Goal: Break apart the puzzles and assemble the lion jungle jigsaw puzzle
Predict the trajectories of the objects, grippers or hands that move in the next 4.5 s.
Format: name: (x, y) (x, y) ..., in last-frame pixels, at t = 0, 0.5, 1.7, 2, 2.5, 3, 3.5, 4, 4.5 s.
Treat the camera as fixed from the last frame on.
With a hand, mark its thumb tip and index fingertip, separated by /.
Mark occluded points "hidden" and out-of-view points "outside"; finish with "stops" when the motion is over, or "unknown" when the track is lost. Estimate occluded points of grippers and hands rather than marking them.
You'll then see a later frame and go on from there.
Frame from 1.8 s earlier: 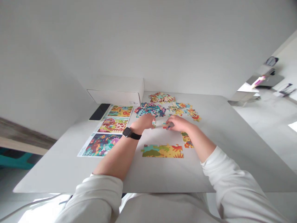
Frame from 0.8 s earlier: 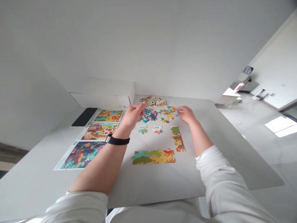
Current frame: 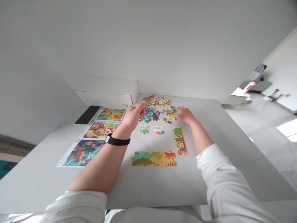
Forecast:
orange and yellow corner puzzle piece: hidden (158, 109) (160, 117) (160, 118) (164, 120) (181, 143) (185, 158) stops
left hand: (145, 102)/(142, 115) (152, 104)/(154, 111) (156, 112)/(153, 111) (158, 114)/(154, 112) (160, 121)/(159, 116) (174, 140)/(177, 135) (167, 158)/(172, 148) (165, 160)/(171, 154) (167, 160)/(172, 157)
right hand: (178, 114)/(175, 110) (170, 116)/(163, 110) (163, 115)/(167, 120) (164, 115)/(168, 120) (167, 118)/(169, 120) (183, 138)/(185, 139) (187, 155)/(188, 156) (185, 156)/(183, 150) (185, 157)/(184, 153)

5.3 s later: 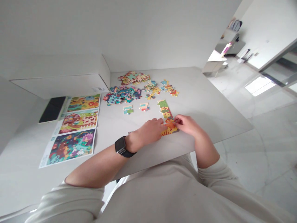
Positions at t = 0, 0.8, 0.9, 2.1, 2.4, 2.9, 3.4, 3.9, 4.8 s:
blue and cream puzzle piece: hidden hidden hidden hidden hidden hidden (153, 84) (153, 87) (147, 98)
left hand: (159, 134)/(167, 129) (160, 133)/(167, 129) (160, 132)/(166, 129) (146, 109)/(147, 105) (145, 109)/(146, 107) (146, 109)/(146, 106) (140, 101)/(142, 103) (138, 101)/(141, 102) (144, 101)/(142, 100)
right hand: (175, 125)/(174, 124) (174, 123)/(171, 121) (174, 122)/(170, 119) (169, 100)/(166, 97) (162, 90)/(159, 89) (155, 85)/(155, 82) (153, 85)/(151, 83) (154, 85)/(153, 83) (151, 95)/(153, 95)

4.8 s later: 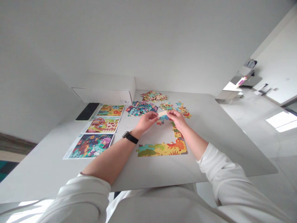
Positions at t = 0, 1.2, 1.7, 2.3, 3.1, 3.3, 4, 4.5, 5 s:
blue and cream puzzle piece: (163, 116) (162, 117) (167, 117) (165, 121) (164, 121) (164, 121) (160, 122) stops
red, teal and cream puzzle piece: (160, 122) (160, 122) (160, 123) (159, 123) (158, 123) (157, 122) (154, 122) stops
left hand: (160, 118)/(158, 116) (158, 118)/(155, 115) (159, 125)/(161, 121) (156, 124)/(160, 124) (159, 126)/(161, 124) (158, 125)/(160, 124) (153, 125)/(156, 125) (145, 124)/(155, 124) (144, 123)/(154, 123)
right hand: (167, 114)/(168, 114) (165, 122)/(162, 118) (170, 121)/(168, 118) (170, 124)/(167, 122) (167, 125)/(164, 119) (168, 124)/(165, 118) (173, 119)/(170, 117) (175, 115)/(172, 113) (167, 110)/(169, 106)

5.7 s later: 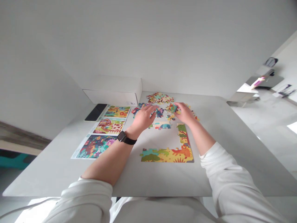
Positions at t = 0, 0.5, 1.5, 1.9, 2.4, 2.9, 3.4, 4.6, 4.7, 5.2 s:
green and red corner puzzle piece: (174, 108) (165, 121) (170, 117) (169, 122) (170, 126) (153, 137) (134, 156) stops
left hand: (155, 112)/(158, 108) (161, 119)/(162, 118) (162, 123)/(165, 115) (166, 126)/(171, 117) (168, 130)/(174, 121) (153, 142)/(156, 135) (133, 161)/(138, 155) (136, 158)/(143, 155) (136, 158)/(142, 156) (138, 158)/(143, 152)
right hand: (175, 113)/(173, 104) (169, 124)/(160, 116) (174, 112)/(175, 117) (173, 117)/(175, 121) (174, 120)/(175, 124) (170, 134)/(170, 135) (161, 150)/(158, 153) stops

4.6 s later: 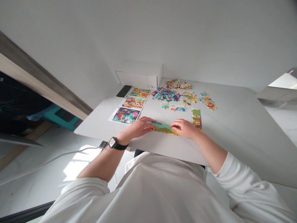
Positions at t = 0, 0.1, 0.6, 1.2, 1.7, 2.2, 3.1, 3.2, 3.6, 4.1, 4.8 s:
cream and green puzzle piece: hidden hidden hidden hidden hidden hidden (194, 95) (195, 95) (201, 92) (199, 89) (180, 97)
left hand: (152, 129)/(157, 128) (152, 129)/(156, 128) (153, 129)/(158, 125) (160, 119)/(159, 121) (190, 86)/(179, 94) (175, 94)/(174, 95) (174, 95)/(175, 95) (174, 95)/(176, 95) (175, 94)/(177, 95) (172, 76)/(170, 81) (178, 95)/(176, 97)
right hand: (173, 128)/(171, 129) (173, 128)/(170, 129) (173, 128)/(169, 129) (171, 129)/(168, 129) (178, 120)/(175, 121) (198, 101)/(195, 99) (192, 99)/(191, 93) (192, 99)/(192, 93) (199, 93)/(198, 91) (195, 90)/(194, 90) (181, 96)/(181, 96)

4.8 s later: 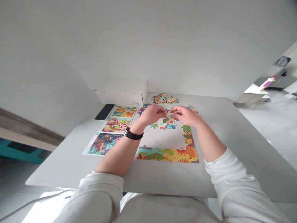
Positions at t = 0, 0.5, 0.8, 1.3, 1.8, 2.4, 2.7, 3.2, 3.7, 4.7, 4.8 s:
cream and green puzzle piece: (169, 116) (167, 117) (165, 117) (165, 116) (183, 116) (185, 123) (184, 122) (181, 122) (169, 122) (157, 122) (156, 122)
left hand: (167, 114)/(165, 116) (166, 114)/(164, 117) (163, 112)/(161, 115) (162, 111)/(161, 115) (162, 113)/(161, 115) (162, 118)/(163, 117) (154, 124)/(156, 119) (150, 128)/(153, 121) (163, 125)/(166, 118) (155, 125)/(158, 124) (154, 126)/(158, 125)
right hand: (170, 115)/(169, 114) (171, 116)/(170, 115) (170, 119)/(167, 112) (169, 119)/(165, 115) (181, 120)/(178, 114) (183, 127)/(181, 124) (182, 127)/(180, 124) (181, 127)/(178, 120) (173, 129)/(173, 122) (173, 128)/(171, 124) (173, 128)/(171, 125)

